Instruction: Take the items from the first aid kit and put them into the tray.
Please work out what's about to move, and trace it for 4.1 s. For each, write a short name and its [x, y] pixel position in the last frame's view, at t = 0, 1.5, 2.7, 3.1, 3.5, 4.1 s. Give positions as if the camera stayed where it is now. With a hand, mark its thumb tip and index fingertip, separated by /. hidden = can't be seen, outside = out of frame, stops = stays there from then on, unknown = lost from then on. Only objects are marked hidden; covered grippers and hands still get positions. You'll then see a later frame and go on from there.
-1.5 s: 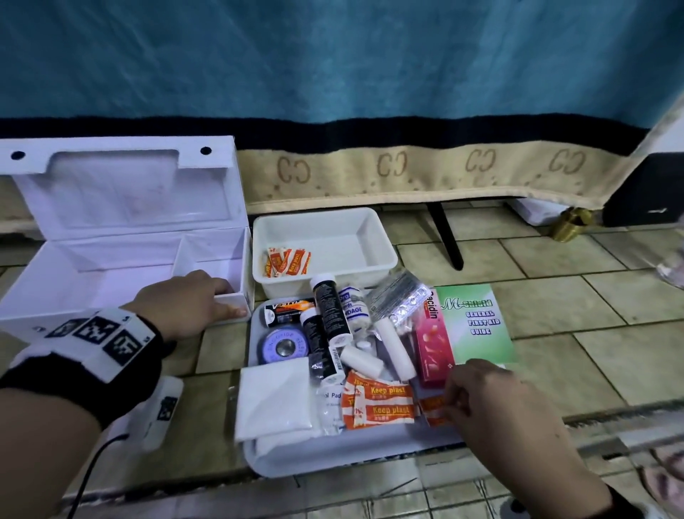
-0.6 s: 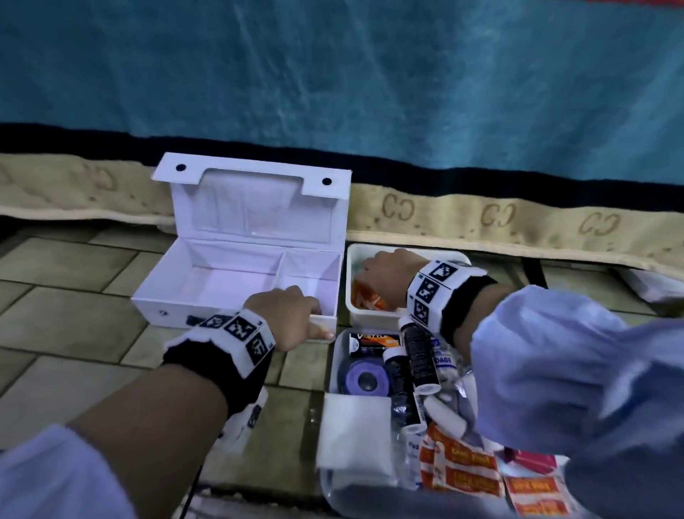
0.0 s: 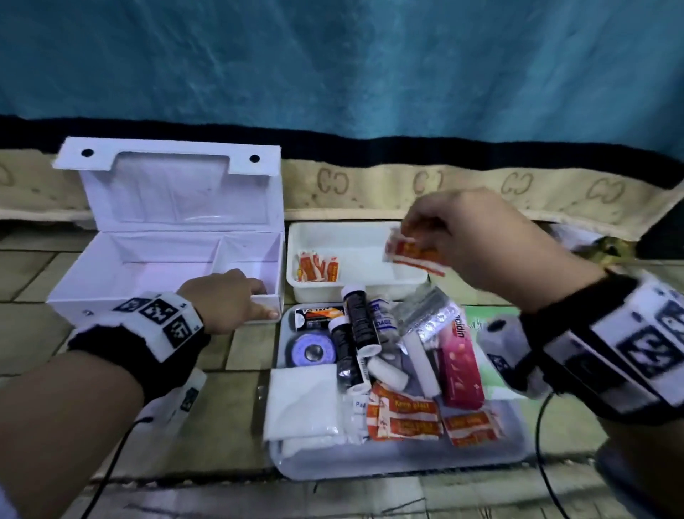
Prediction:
orange plaster strip: [415, 253] [467, 419] stops
orange plaster strip: hidden hidden hidden [318, 277] [321, 263] hidden
right hand: [416, 239]/[398, 236] [328, 258]/[312, 251] [318, 270]/[314, 269] [322, 274]/[319, 273] [326, 253]/[319, 250] [422, 289]/[415, 287]

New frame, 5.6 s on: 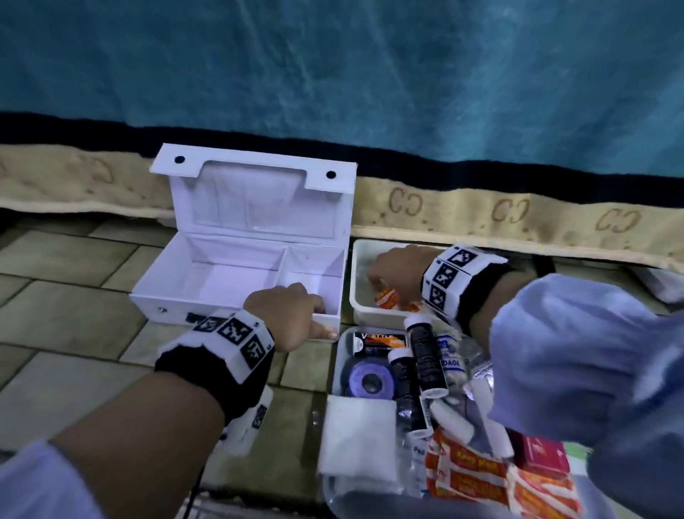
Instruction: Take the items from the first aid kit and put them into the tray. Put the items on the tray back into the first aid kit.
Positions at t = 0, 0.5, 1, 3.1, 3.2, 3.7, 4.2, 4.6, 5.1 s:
black tube with white cap: [425, 356] [425, 356] [425, 356] [425, 356] [425, 356] [425, 356] [425, 356] [429, 357] [465, 348]
black tube with white cap: [408, 393] [408, 393] [408, 393] [408, 393] [408, 393] [408, 393] [408, 393] [410, 392] [416, 374]
orange plaster strip: hidden [403, 303] [403, 303] [390, 300] [390, 291] [521, 413] [517, 474] stops
left hand: [339, 331]/[325, 313] [340, 331]/[326, 312] [339, 330]/[326, 309] [340, 332]/[325, 313] [340, 332]/[326, 313] [341, 330]/[327, 309] [393, 327]/[365, 282] [439, 446]/[415, 352] [444, 420]/[421, 331]
right hand: [395, 294]/[382, 287] [413, 276]/[405, 280] [410, 291]/[405, 283] [391, 300]/[385, 295] [393, 292]/[389, 284] [522, 414]/[512, 397] [494, 427]/[510, 403] [430, 399]/[401, 337] [466, 391]/[442, 303]

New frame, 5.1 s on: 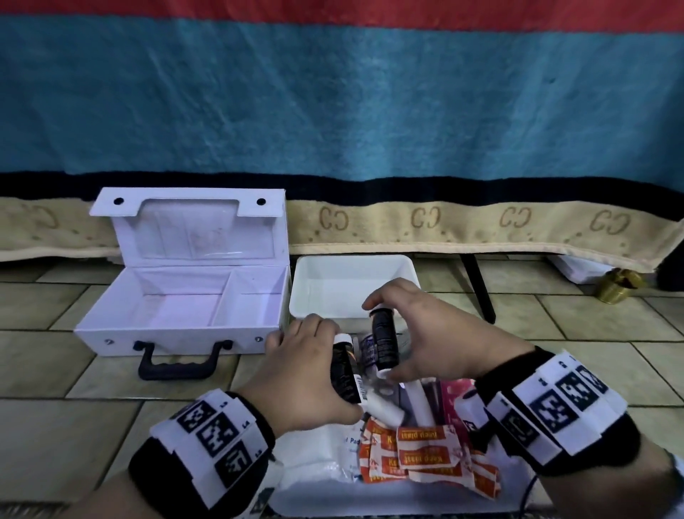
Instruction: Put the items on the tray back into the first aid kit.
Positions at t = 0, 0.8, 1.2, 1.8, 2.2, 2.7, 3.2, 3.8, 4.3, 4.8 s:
black tube with white cap: [385, 340] [248, 264] [164, 262] [153, 287] [153, 304] [145, 318] stops
black tube with white cap: [345, 370] [113, 274] [144, 321] [134, 330] [132, 330] [112, 324] stops
white gauze pad in clear wrapper: [310, 445] [310, 445] [310, 445] [310, 445] [310, 445] [310, 445] [102, 445] [116, 418] [323, 385] [320, 402]
white gauze pad in clear wrapper: [310, 472] [310, 472] [310, 472] [310, 472] [310, 472] [310, 472] [310, 472] [153, 448] [308, 455] [245, 428]
left hand: [367, 406]/[347, 330] [146, 277]/[117, 253] [151, 310]/[140, 310] [132, 339]/[135, 322] [131, 338]/[138, 313] [120, 332]/[133, 285] [50, 450]/[117, 364] [89, 427]/[110, 399] [290, 366]/[310, 337] [297, 369]/[314, 330]
right hand: [383, 377]/[359, 302] [218, 297]/[231, 247] [147, 252]/[155, 267] [153, 267]/[144, 279] [167, 290]/[153, 283] [156, 292]/[130, 285] [112, 412]/[134, 381] [156, 430]/[152, 417] [325, 455]/[351, 434] [353, 394]/[361, 371]

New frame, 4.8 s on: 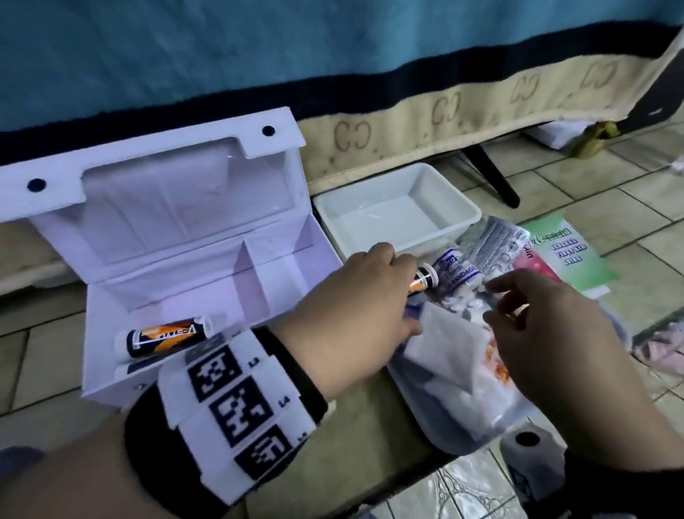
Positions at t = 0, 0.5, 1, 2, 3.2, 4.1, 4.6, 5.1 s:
black and orange tube with white cap: [420, 280] [420, 280] [420, 280] [420, 280] [426, 274] [292, 182] [137, 319] [162, 342]
pink Bacidin box: [531, 263] hidden hidden hidden [538, 276] [481, 129] [172, 271] [158, 308]
left hand: [430, 315]/[420, 268] [109, 358]/[104, 338] [139, 381]/[147, 350] [133, 375]/[140, 373] [405, 275]/[398, 273] [311, 212]/[291, 188] [139, 321]/[144, 291] [158, 394]/[142, 386]
right hand: [487, 317]/[483, 291] [212, 293]/[199, 283] [198, 321]/[167, 319] [189, 314]/[153, 325] [531, 263]/[550, 264] [491, 144]/[471, 133] [203, 259]/[176, 239] [204, 302]/[159, 302]

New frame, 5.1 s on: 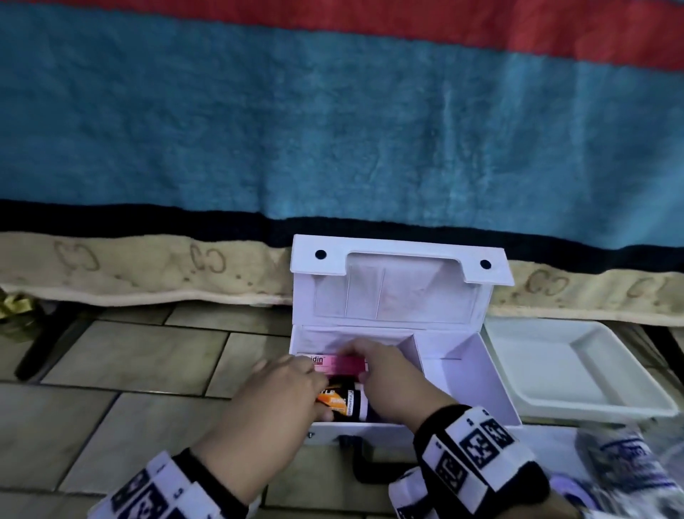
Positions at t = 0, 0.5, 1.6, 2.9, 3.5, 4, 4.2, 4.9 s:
pink Bacidin box: [335, 364] [335, 365] [348, 372] stops
blue tape roll: [572, 494] [572, 494] [572, 494] [576, 487] [580, 480] [410, 382] [405, 391] hidden
small clear brownish packet: hidden hidden hidden [613, 503] [603, 486] [536, 392] [482, 365] [391, 400]
left hand: [328, 448]/[313, 432] [313, 459]/[316, 416] outside/[574, 480] [585, 507]/[579, 458] [598, 496]/[584, 452] [432, 398]/[411, 362] [418, 403]/[412, 371] [363, 401]/[364, 379]
right hand: [368, 374]/[332, 357] [358, 363]/[331, 364] outside/[681, 510] [613, 501]/[581, 499] [621, 490]/[631, 480] [545, 402]/[534, 395] [490, 378]/[488, 378] [411, 386]/[403, 375]

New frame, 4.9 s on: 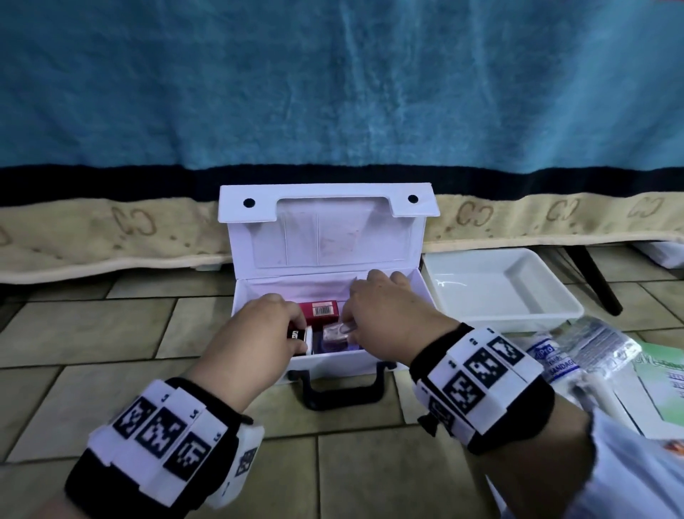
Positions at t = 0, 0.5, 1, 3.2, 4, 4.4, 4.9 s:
white gauze pad in clear wrapper: hidden hidden outside hidden outside outside [563, 487]
small clear brownish packet: [336, 335] [356, 341] stops
left hand: [308, 339]/[308, 320] [374, 339]/[372, 323] outside outside outside unknown
right hand: [352, 320]/[347, 313] [407, 331]/[405, 304] outside outside outside unknown

